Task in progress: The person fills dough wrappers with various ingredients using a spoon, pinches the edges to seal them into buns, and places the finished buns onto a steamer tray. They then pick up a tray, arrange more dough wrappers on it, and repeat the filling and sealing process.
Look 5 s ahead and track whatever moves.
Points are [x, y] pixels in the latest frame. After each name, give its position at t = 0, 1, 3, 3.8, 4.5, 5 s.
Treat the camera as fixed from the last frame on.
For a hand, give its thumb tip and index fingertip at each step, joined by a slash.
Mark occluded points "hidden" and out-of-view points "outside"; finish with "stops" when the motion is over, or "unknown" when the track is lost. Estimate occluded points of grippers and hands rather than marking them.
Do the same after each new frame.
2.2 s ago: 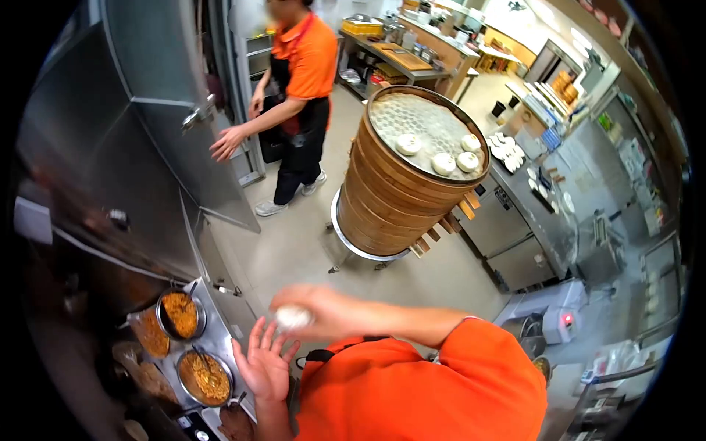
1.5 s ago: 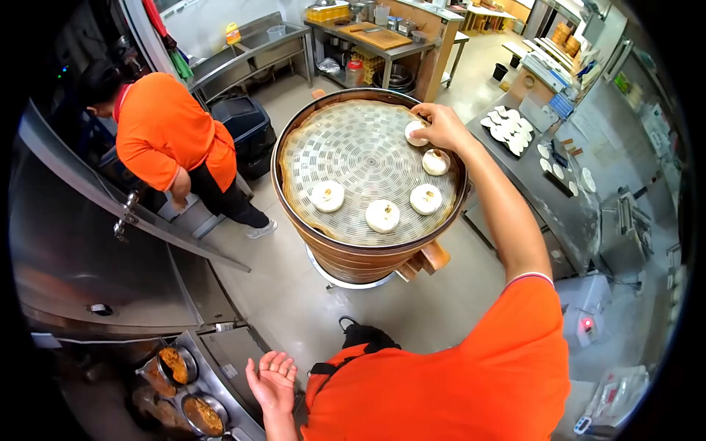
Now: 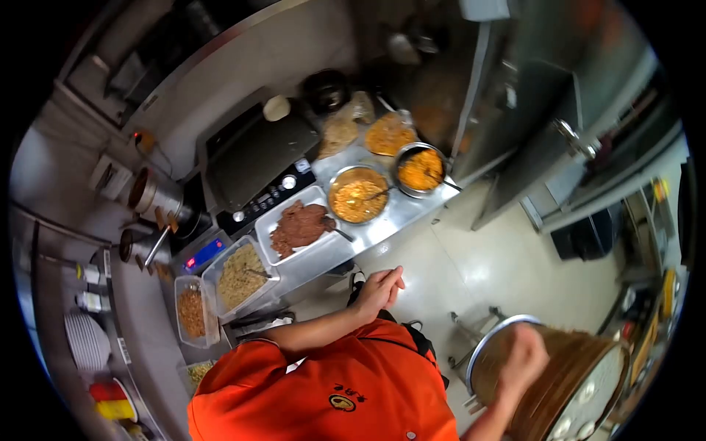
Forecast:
round dough wrapper / bun: [277, 108] [278, 107] [314, 225] [358, 231] [336, 231] [341, 223]
metal filling spoon: [375, 195] [375, 195] [360, 180] [363, 201] hidden hidden
left hand: [400, 272]/[404, 284] [272, 98]/[269, 95] [310, 208]/[321, 206] [344, 210]/[356, 207] [332, 213]/[343, 212] [340, 205]/[352, 203]
right hand: [523, 332]/[525, 321] [341, 202]/[343, 196] [369, 180]/[372, 184] [367, 205]/[369, 204] [363, 193]/[364, 196] [354, 205]/[357, 205]

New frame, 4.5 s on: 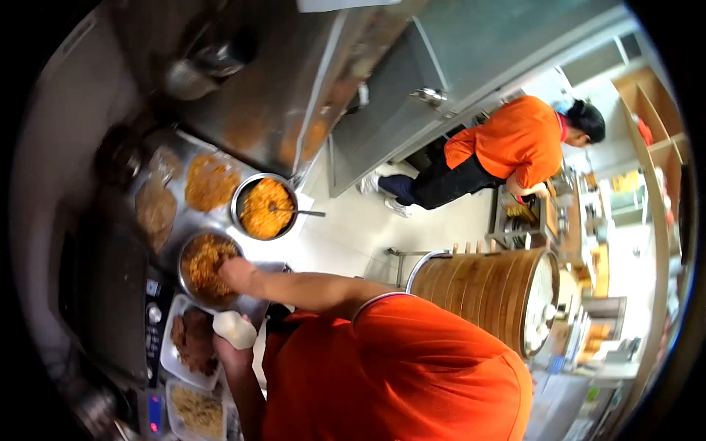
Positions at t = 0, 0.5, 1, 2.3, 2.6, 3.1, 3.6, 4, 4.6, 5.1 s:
round dough wrapper / bun: [234, 329] [234, 321] [215, 335] [186, 301] [186, 302] [187, 304] [189, 337] [194, 341] [192, 305] [189, 291]
metal filling spoon: hidden hidden hidden [197, 316] [191, 312] [196, 318] [211, 276] [217, 277] [198, 286] [191, 312]
left hand: [217, 318]/[226, 310] [219, 306]/[228, 298] [196, 328]/[204, 315] [164, 299]/[168, 282] [165, 303]/[168, 284] [167, 302]/[170, 285] [170, 337]/[170, 323] [176, 341]/[176, 325] [176, 304]/[177, 289] [167, 289]/[170, 273]
right hand: [229, 274]/[230, 274] [228, 292]/[230, 286] [237, 284]/[229, 285] [231, 307]/[226, 312] [230, 305]/[224, 313] [227, 301]/[224, 309] [230, 274]/[233, 275] [236, 279]/[239, 278] [232, 280]/[224, 277] [232, 299]/[223, 297]

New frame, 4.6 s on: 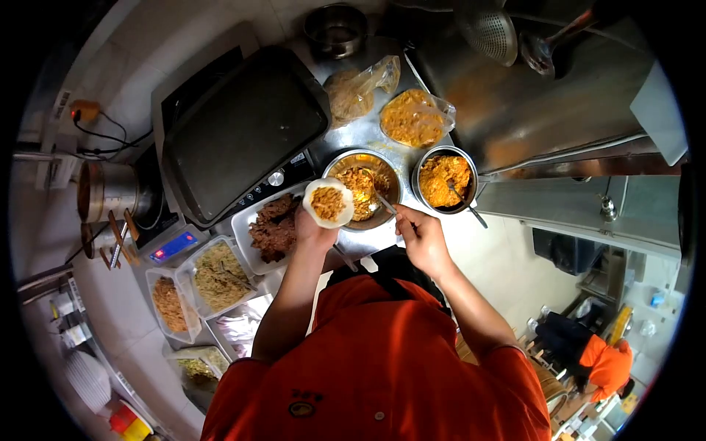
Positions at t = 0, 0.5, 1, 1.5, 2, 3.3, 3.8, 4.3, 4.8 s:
round dough wrapper / bun: [328, 203] [347, 192] [343, 205] [333, 203] [301, 221] [313, 215] [327, 244] [335, 261] [339, 273]
metal filling spoon: [383, 201] [365, 220] [361, 233] [357, 235] [363, 201] [375, 217] [362, 203] stops
left hand: [311, 190]/[325, 179] [326, 173]/[344, 164] [323, 183]/[340, 174] [310, 187]/[329, 179] [280, 210]/[295, 197] [294, 204]/[309, 191] [306, 228]/[327, 215] [318, 237]/[340, 236] [330, 245]/[347, 245]
right hand: [400, 218]/[392, 209] [392, 234]/[383, 225] [390, 240]/[378, 245] [391, 235]/[377, 236] [374, 213]/[373, 213] [391, 225]/[379, 224] [354, 242]/[357, 230] [361, 253]/[360, 244] [360, 265]/[361, 263]

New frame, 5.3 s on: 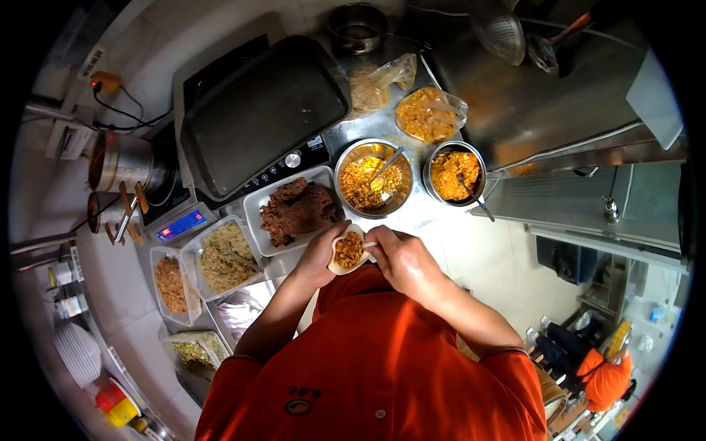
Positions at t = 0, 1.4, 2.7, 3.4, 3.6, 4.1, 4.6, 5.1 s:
round dough wrapper / bun: [349, 250] [347, 245] [350, 245] [352, 248] [358, 251] [358, 253] [351, 248] [305, 241]
left hand: [340, 219]/[358, 221] [338, 211]/[356, 226] [335, 214]/[354, 224] [350, 219]/[363, 232] [353, 218]/[369, 232] [354, 220]/[369, 238] [336, 220]/[354, 231] [286, 222]/[308, 223]
right hand: [373, 241]/[371, 234] [365, 245]/[364, 237] [367, 240]/[365, 234] [370, 245]/[369, 240] [377, 255]/[376, 250] [376, 255]/[374, 248] [371, 242]/[370, 229] [347, 178]/[347, 170]

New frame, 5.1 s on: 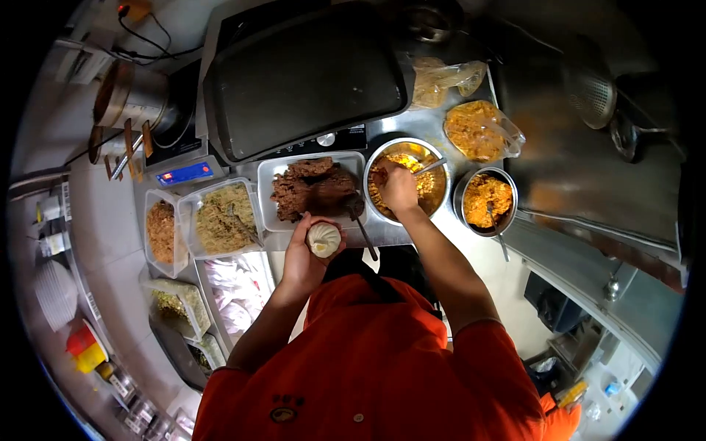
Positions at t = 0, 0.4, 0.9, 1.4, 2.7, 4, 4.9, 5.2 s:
round dough wrapper / bun: [323, 238] [327, 235] [363, 210] [382, 205] [428, 368] outside outside outside
left hand: [308, 211]/[332, 219] [306, 208]/[331, 214] [341, 185]/[364, 188] [369, 178]/[391, 184] [468, 375]/[461, 380] [445, 419]/[436, 424] [390, 361]/[381, 370] [317, 290]/[315, 265]
right hand: [382, 173]/[384, 164] [380, 169]/[382, 163] [392, 221]/[388, 210] [399, 219]/[401, 207] [431, 415]/[458, 413] outside [437, 432]/[431, 431] [401, 279]/[414, 248]

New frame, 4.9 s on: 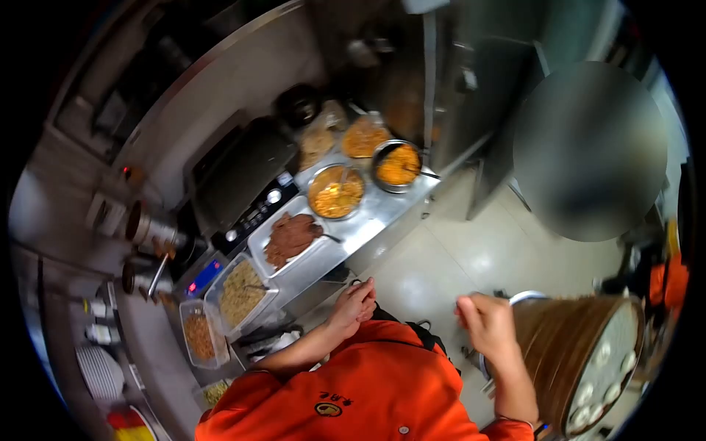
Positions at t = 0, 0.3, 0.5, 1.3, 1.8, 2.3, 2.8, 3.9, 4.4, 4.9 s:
empty black plastic tray: [243, 171] [243, 171] [243, 171] [235, 286] outside outside outside outside hidden hidden
left hand: [369, 276]/[371, 292] [287, 254]/[284, 245] [235, 230]/[242, 234] [233, 361]/[238, 353] outside outside outside outside outside outside
right hand: [462, 297]/[464, 309] [340, 222]/[327, 194] [313, 231]/[314, 222] [305, 217]/[302, 214] [276, 361]/[277, 362] [272, 423]/[274, 421] [270, 432]/[272, 428] outside unknown

